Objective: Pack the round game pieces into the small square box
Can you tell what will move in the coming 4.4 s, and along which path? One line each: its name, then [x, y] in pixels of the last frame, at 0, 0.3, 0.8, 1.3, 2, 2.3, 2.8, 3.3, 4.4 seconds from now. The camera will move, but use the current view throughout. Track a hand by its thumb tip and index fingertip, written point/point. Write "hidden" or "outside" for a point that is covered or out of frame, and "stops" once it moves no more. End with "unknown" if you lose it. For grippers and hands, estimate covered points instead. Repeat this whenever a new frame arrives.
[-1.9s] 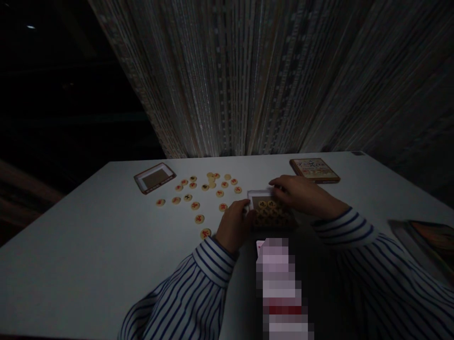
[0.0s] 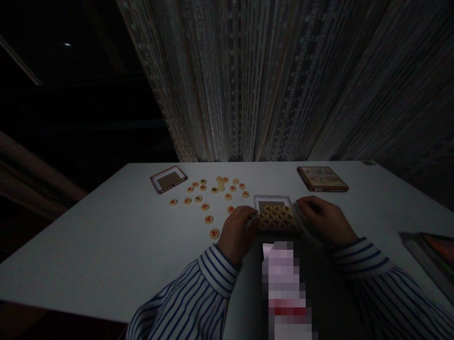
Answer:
round wooden piece with black character: [214, 190] [214, 190] [214, 190] [214, 190] [212, 188] [213, 188] [214, 183] [216, 184] [235, 192]
left hand: [255, 220]/[259, 214] [240, 210]/[244, 210] [211, 183]/[213, 184] [212, 196]/[210, 186] [206, 195]/[208, 183] [205, 194]/[208, 182] [202, 187]/[205, 179] [209, 184]/[212, 180] [233, 191]/[233, 187]
right hand: [299, 203]/[295, 205] [294, 197]/[290, 198] [267, 176]/[266, 181] [230, 183]/[228, 183] [215, 192]/[214, 190] [213, 192]/[214, 190] [212, 187]/[212, 182] [213, 190]/[212, 183] [268, 191]/[264, 183]

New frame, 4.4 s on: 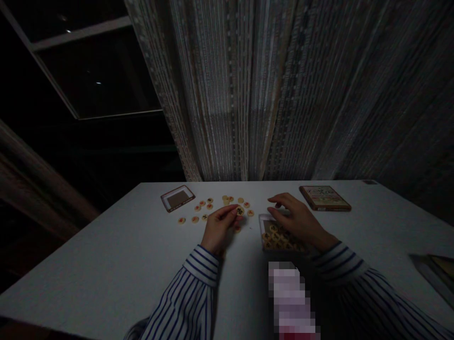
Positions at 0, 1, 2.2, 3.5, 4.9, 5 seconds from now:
round wooden piece with black character: [240, 211] [270, 218] [265, 222] [265, 225] stops
left hand: [238, 210]/[238, 206] [269, 217]/[269, 214] [257, 220]/[259, 216] stops
right hand: [270, 209]/[267, 202] [273, 224]/[268, 215] [265, 224]/[264, 223] [269, 227]/[266, 228] [273, 224]/[266, 224] [274, 223]/[268, 222]

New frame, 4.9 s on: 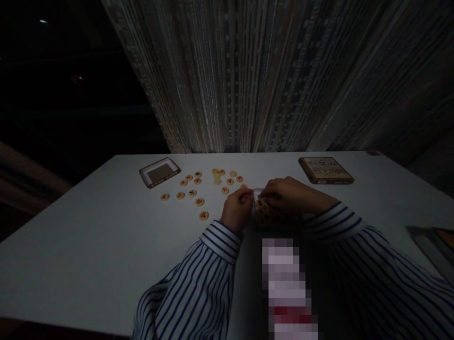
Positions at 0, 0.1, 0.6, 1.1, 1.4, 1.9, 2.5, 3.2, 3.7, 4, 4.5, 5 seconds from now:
round wooden piece with black character: [198, 175] [198, 175] [198, 175] [198, 175] [198, 175] [198, 175] [198, 175] [197, 172] [196, 170] [196, 169] [196, 169] [195, 159]
left hand: [250, 197]/[254, 193] [250, 197]/[253, 192] [249, 198]/[253, 193] [253, 204]/[255, 195] [254, 205]/[256, 196] [252, 202]/[253, 193] [249, 195]/[250, 194] [198, 161]/[197, 158] [198, 169]/[197, 165] [201, 174]/[198, 170] [198, 173]/[198, 170] [198, 163]/[199, 154]
right hand: [268, 200]/[261, 199] [270, 198]/[263, 197] [275, 192]/[272, 194] [290, 187]/[286, 186] [290, 189]/[286, 191] unknown

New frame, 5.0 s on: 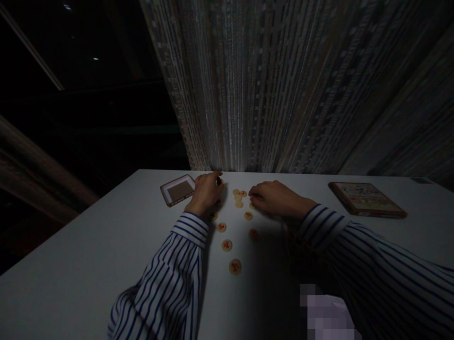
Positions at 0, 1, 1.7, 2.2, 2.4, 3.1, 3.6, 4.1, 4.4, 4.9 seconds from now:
round wooden piece with black character: [219, 180] [256, 189] [284, 214] [286, 222] [288, 224] [292, 219] [291, 221] stops
left hand: [221, 184]/[222, 175] [261, 194]/[259, 178] [288, 220]/[285, 199] [289, 229]/[287, 208] [290, 230]/[289, 210] [284, 223]/[286, 215] [290, 223]/[291, 219] [289, 221]/[290, 218] [286, 221]/[286, 217] [286, 221]/[286, 218]
right hand: [253, 199]/[249, 198] [305, 205]/[294, 200] [307, 209]/[299, 211] [297, 220]/[294, 221] [297, 222]/[293, 223] [301, 218]/[294, 218] [300, 219]/[294, 219] [298, 220]/[290, 218] [296, 228]/[284, 218] [295, 229]/[285, 218]

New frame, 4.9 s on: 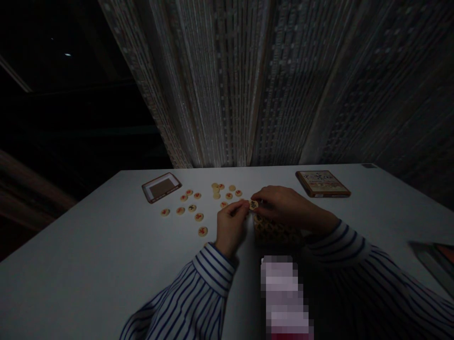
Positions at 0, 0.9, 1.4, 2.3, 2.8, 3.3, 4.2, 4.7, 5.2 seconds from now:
left hand: [248, 204]/[250, 202] [249, 212]/[251, 205] [250, 213]/[254, 207] stops
right hand: [255, 209]/[250, 203] [258, 208]/[256, 204] [259, 209]/[257, 207] [262, 210]/[259, 208] [262, 210]/[261, 210] [262, 210]/[261, 211] [261, 211]/[260, 212] [263, 208]/[262, 209] [273, 206]/[271, 208]

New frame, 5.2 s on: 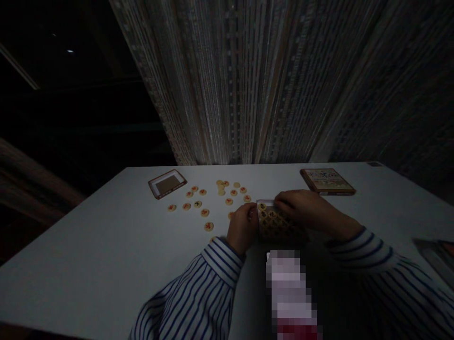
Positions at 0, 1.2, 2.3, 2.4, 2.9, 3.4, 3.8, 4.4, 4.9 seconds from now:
left hand: [255, 211]/[259, 206] [257, 222]/[260, 214] [257, 223]/[260, 214] [257, 223]/[260, 214] [258, 224]/[260, 214] [257, 223]/[259, 213] [250, 217]/[251, 209] [200, 201]/[203, 201] [193, 206]/[195, 199]
right hand: [278, 202]/[276, 205] [269, 207]/[264, 204] [269, 205]/[265, 203] [281, 200]/[277, 197] [297, 213]/[294, 209] [299, 210]/[295, 206] [296, 202]/[290, 202] [254, 189]/[252, 192] [227, 193]/[226, 196]

